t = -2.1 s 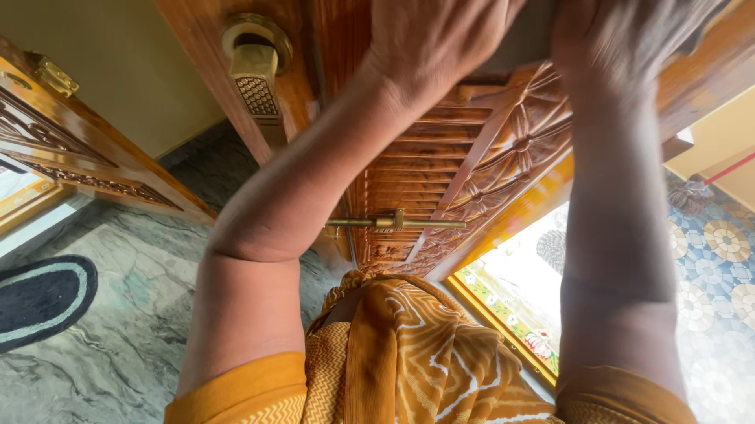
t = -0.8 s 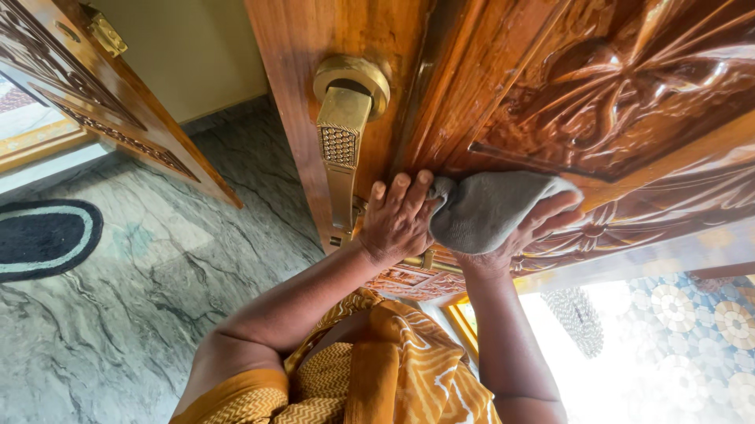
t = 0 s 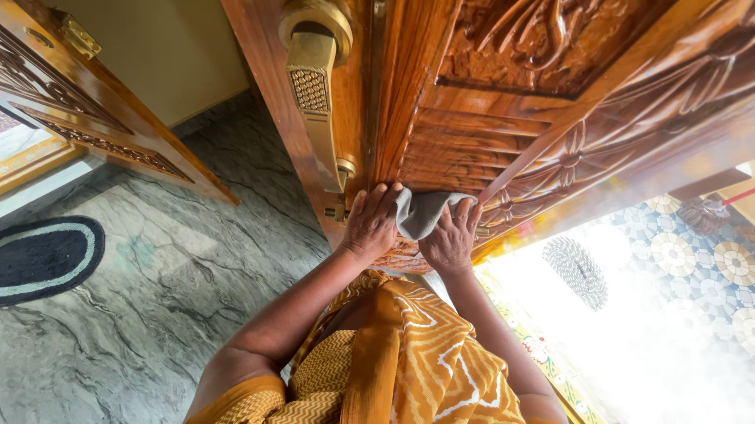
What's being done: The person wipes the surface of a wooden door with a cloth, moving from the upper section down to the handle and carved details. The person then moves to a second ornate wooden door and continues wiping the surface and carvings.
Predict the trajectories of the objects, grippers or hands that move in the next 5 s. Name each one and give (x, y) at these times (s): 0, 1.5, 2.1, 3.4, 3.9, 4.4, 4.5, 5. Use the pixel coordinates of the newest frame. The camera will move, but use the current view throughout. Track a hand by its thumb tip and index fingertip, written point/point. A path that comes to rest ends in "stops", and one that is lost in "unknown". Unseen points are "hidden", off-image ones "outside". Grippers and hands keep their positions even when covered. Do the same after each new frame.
grey cloth: (427, 212) (590, 39) (508, 153) (540, 107) (540, 79) (541, 45) (546, 54) (488, 150)
right hand: (420, 226)/(426, 200) (536, 34)/outside (454, 163)/(516, 123) (489, 146)/(568, 99) unknown

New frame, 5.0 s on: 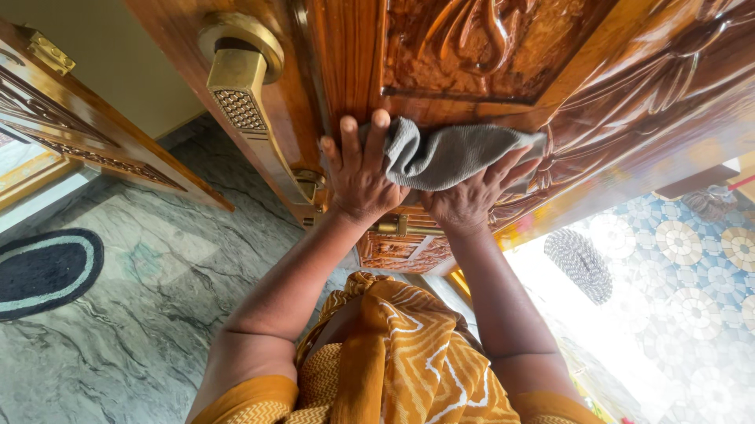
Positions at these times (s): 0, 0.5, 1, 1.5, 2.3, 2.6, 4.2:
grey cloth: (458, 154) (426, 208) (535, 155) (593, 148) (723, 134) (623, 184) (465, 20)
carved wooden door with brass pull handle: (454, 124) (454, 124) (454, 124) (454, 124) (459, 139) (437, 143) (400, 177)
left hand: (415, 167)/(402, 121) (400, 212)/(391, 187) (467, 171)/(453, 151) unknown
right hand: (413, 173)/(458, 136) (412, 224)/(431, 194) (472, 155)/(505, 138) unknown

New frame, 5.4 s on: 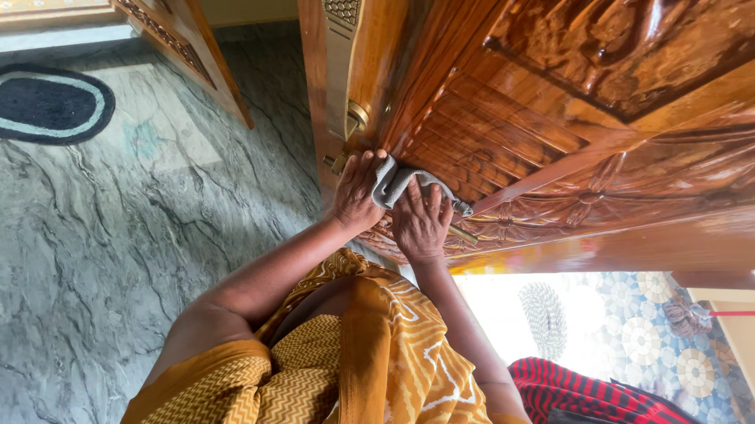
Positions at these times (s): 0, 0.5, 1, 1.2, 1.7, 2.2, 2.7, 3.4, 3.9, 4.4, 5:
grey cloth: (410, 186) (469, 117) (576, 9) (507, 77) (446, 183) (414, 150) (479, 106) (424, 114) (404, 122) (490, 105) (550, 88)
carved wooden door with brass pull handle: (495, 135) (522, 131) (522, 131) (522, 131) (514, 133) (492, 146) (430, 126) (473, 127) (481, 137) (460, 157) (481, 162)
left hand: (391, 190)/(390, 162) (435, 116)/(426, 75) (502, 12)/outside (468, 70)/(428, 11) (407, 190)/(419, 169) (326, 192)/(344, 170) (257, 100)/(266, 68) (320, 96)/(338, 33) (326, 99)/(344, 42) (335, 107)/(342, 43) (325, 173)/(314, 153)
right hand: (396, 204)/(401, 182) (439, 143)/(459, 108) (506, 29)/outside (462, 112)/(506, 59) (415, 189)/(432, 166) (375, 149)/(389, 143) (479, 49)/(543, 23) (451, 97)/(476, 95) (406, 93)/(428, 81) (462, 73)/(494, 60) (562, 55)/(614, 43)

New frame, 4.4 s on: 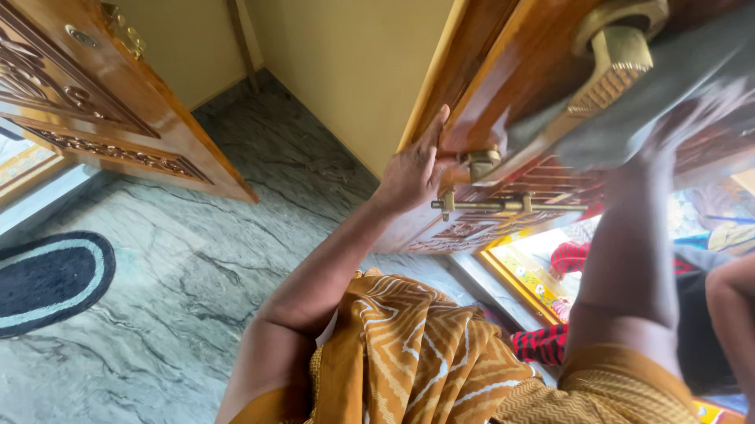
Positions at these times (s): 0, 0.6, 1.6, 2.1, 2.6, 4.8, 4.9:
grey cloth: (643, 108) (684, 72) (575, 148) (650, 98) outside hidden hidden
carved wooden door with brass pull handle: (578, 153) (586, 147) (567, 99) (554, 128) (565, 144) (555, 131) (555, 131)
left hand: (446, 163)/(437, 108) (521, 228)/(527, 219) (582, 171)/(572, 148) unknown
right hand: (596, 92)/(625, 71) (692, 44)/(740, 19) (573, 161)/(602, 125) unknown

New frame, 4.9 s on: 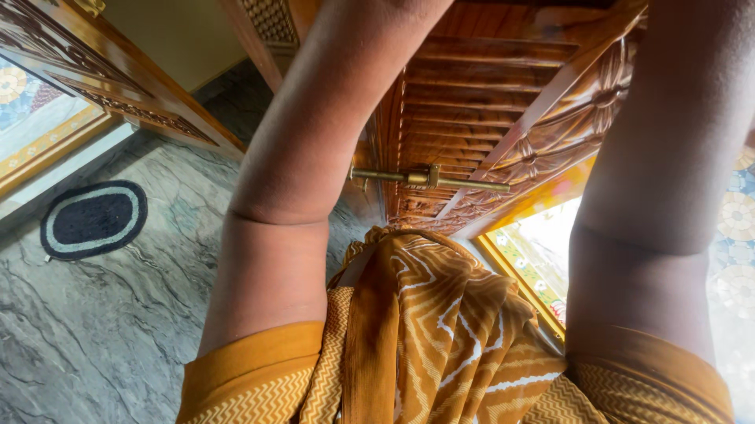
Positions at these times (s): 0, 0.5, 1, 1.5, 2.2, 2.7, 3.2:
grey cloth: hidden outside (501, 107) (467, 150) (502, 112) (575, 50) outside
carved wooden door with brass pull handle: (472, 100) (478, 117) (480, 75) (473, 80) (483, 70) (465, 91) (470, 115)

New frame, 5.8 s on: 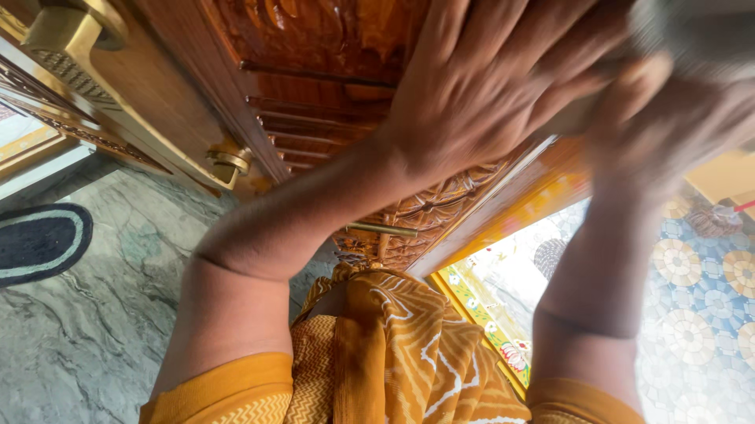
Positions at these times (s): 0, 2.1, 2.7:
grey cloth: (696, 35) (346, 10) (370, 126)
carved wooden door with brass pull handle: (348, 124) (390, 155) (417, 120)
left hand: (542, 101)/(568, 35) (292, 19)/outside (337, 161)/(318, 126)
right hand: (609, 101)/(727, 49) outside (325, 141)/(358, 98)

